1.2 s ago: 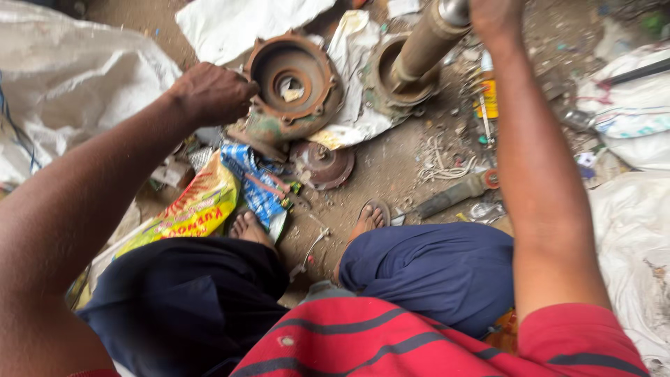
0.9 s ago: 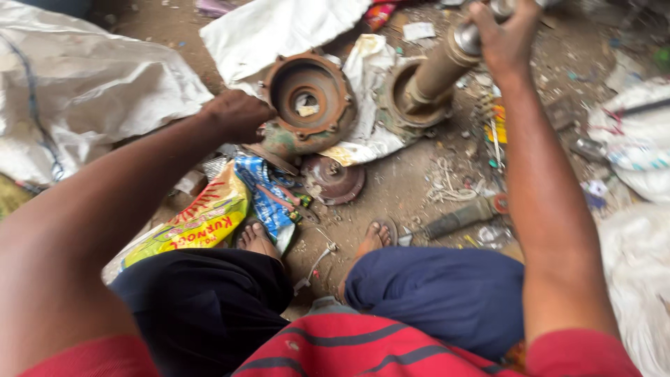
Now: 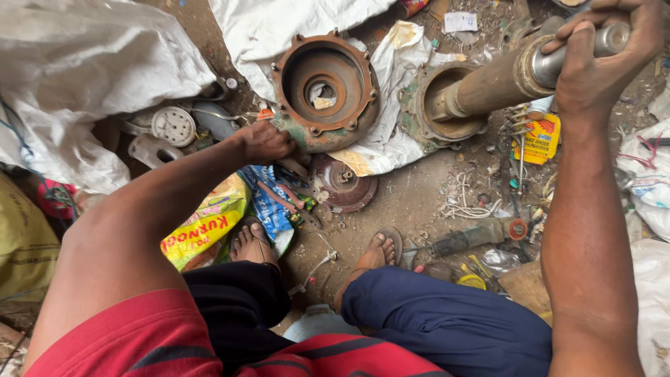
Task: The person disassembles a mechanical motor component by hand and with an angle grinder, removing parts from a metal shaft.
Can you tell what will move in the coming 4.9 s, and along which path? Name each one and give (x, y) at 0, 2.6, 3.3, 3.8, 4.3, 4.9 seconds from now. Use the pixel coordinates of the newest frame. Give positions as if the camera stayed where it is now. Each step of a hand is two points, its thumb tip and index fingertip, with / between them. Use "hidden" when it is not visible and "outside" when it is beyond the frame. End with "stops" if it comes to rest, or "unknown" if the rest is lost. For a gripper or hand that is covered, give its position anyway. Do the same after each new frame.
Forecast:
round green rusty pump casing: (322, 96) hidden outside outside stops
motor shaft with green housing and rusty impeller: (466, 97) (451, 93) (429, 63) (414, 76) (381, 95) (347, 110)
right hand: (592, 32)/(602, 11) (612, 87)/(592, 101) (552, 1)/(554, 17) (368, 74)/(375, 76) (232, 159)/(236, 156) (457, 73)/(455, 72)

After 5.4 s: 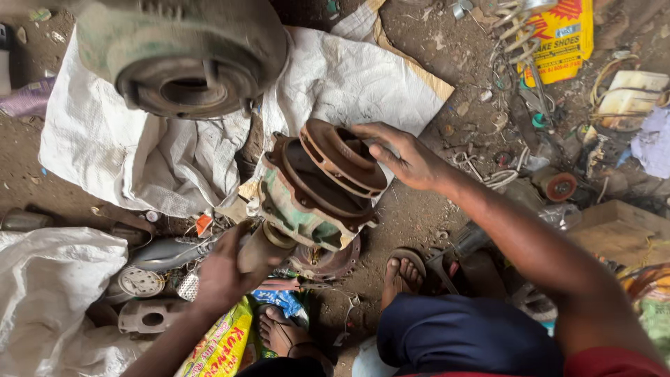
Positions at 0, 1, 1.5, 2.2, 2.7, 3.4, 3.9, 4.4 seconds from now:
motor shaft with green housing and rusty impeller: (312, 199) (327, 192) (333, 189) (293, 229) outside outside outside outside
left hand: (273, 267)/(244, 223) (311, 235)/(289, 208) (301, 231)/(275, 196) (203, 257)/(210, 209) outside outside outside outside
right hand: (372, 149)/(355, 128) (376, 183)/(360, 146) (397, 112)/(354, 121) (343, 172)/(323, 152) outside outside outside outside

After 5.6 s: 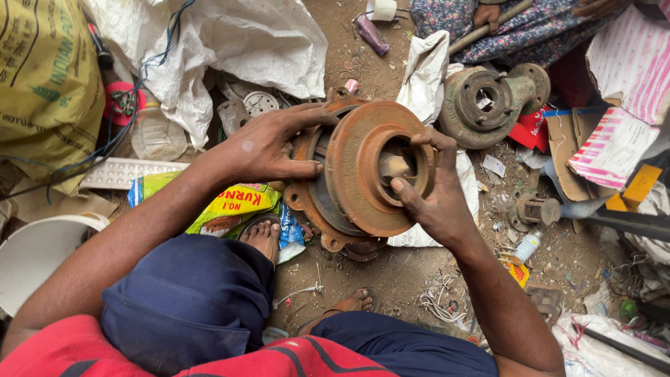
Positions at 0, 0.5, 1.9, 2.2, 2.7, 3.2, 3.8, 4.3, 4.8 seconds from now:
motor shaft with green housing and rusty impeller: (364, 173) (376, 180) (387, 178) (381, 181) (387, 171) (383, 172) (387, 170) stops
left hand: (317, 173)/(336, 120) (358, 196)/(357, 97) (343, 174)/(363, 114) (350, 190)/(362, 125) (353, 180)/(338, 92) (344, 159)/(348, 91) (357, 152)/(361, 88) (349, 146)/(359, 90) (340, 138)/(352, 82)
right hand: (391, 184)/(413, 140) (434, 188)/(437, 166) (468, 182)/(465, 176) (455, 194)/(451, 187) (426, 182)/(432, 174) (390, 227)/(430, 165) (402, 215)/(436, 167) (398, 221)/(432, 173) (383, 221)/(425, 168)

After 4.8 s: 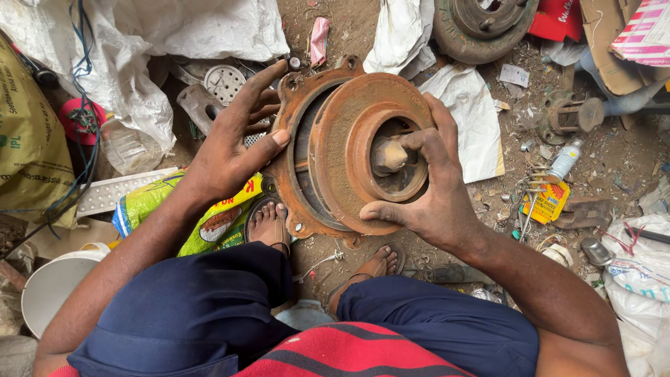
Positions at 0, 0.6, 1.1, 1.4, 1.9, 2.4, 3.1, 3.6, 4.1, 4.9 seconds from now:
motor shaft with green housing and rusty impeller: (351, 152) (333, 158) (331, 161) (343, 151) (402, 129) (426, 130) (428, 112) (430, 118) (430, 118) (410, 118)
left hand: (284, 138)/(279, 61) (259, 149)/(255, 73) (248, 155)/(251, 76) (265, 138)/(272, 64) (358, 86)/(372, 32) (447, 92)/(429, 63) (411, 115)/(403, 95) (408, 115)/(397, 104) (410, 115)/(398, 103) (386, 125)/(386, 102)
right hand: (362, 217)/(398, 140) (348, 234)/(389, 139) (336, 237)/(369, 139) (352, 216)/(386, 125) (432, 158)/(481, 96) (503, 127)/(505, 122) (490, 128)/(491, 118) (484, 135)/(484, 126) (485, 137)/(477, 129) (468, 132)/(468, 126)

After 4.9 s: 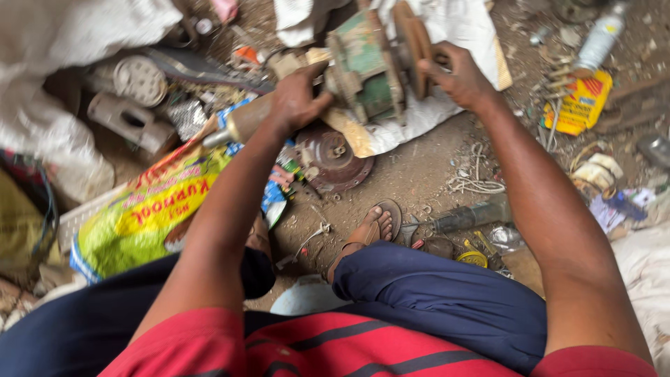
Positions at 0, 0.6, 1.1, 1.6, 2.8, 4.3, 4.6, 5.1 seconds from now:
motor shaft with green housing and rusty impeller: (351, 73) (350, 89) (348, 86) (349, 83) (409, 80) (401, 97) (418, 86) (408, 89)
angle grinder with red disc: (473, 216) (473, 216) (473, 216) (473, 216) (505, 199) (497, 169) (485, 158) (483, 156)
left hand: (326, 91)/(320, 62) (340, 114)/(328, 68) (335, 113)/(323, 73) (334, 113)/(324, 70) (364, 119)/(351, 69) (426, 234)/(440, 219) (417, 78)/(416, 37) (416, 72)/(398, 33)
right hand: (420, 69)/(424, 57) (427, 76)/(432, 68) (428, 68)/(433, 67) (434, 100)/(442, 50) (488, 202)/(497, 206) (489, 187)/(504, 159) (474, 173)/(497, 137) (473, 175)/(498, 132)

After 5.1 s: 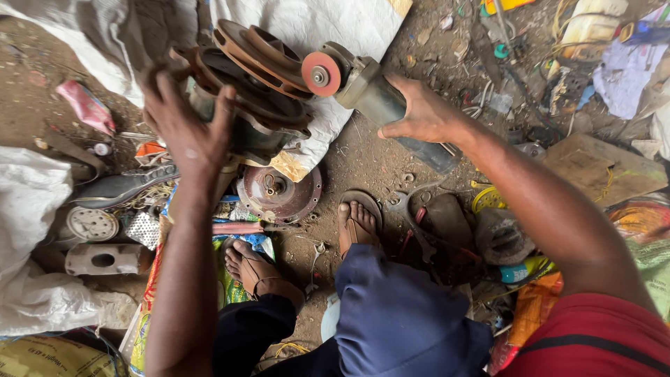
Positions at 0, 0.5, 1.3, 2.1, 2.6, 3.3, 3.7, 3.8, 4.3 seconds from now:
motor shaft with green housing and rusty impeller: (246, 105) (262, 84) (261, 82) (223, 103) (245, 145) stops
angle grinder with red disc: (382, 105) (392, 91) (391, 93) (388, 120) (450, 148) (468, 163) (474, 155) (476, 160) (440, 177)
left hand: (232, 91)/(183, 67) (250, 89)/(213, 41) (250, 82)/(205, 35) (227, 93)/(153, 36) (384, 186)/(364, 146) (431, 239)/(458, 215) (351, 226)/(348, 214) (294, 229)/(285, 228) (159, 320)/(151, 313)
right hand: (380, 135)/(380, 70) (393, 135)/(384, 72) (398, 133)/(393, 79) (395, 149)/(384, 92) (436, 175)/(434, 144) (442, 144)/(438, 126) (445, 142)/(444, 124) (442, 143)/(442, 125) (435, 141)/(439, 122)

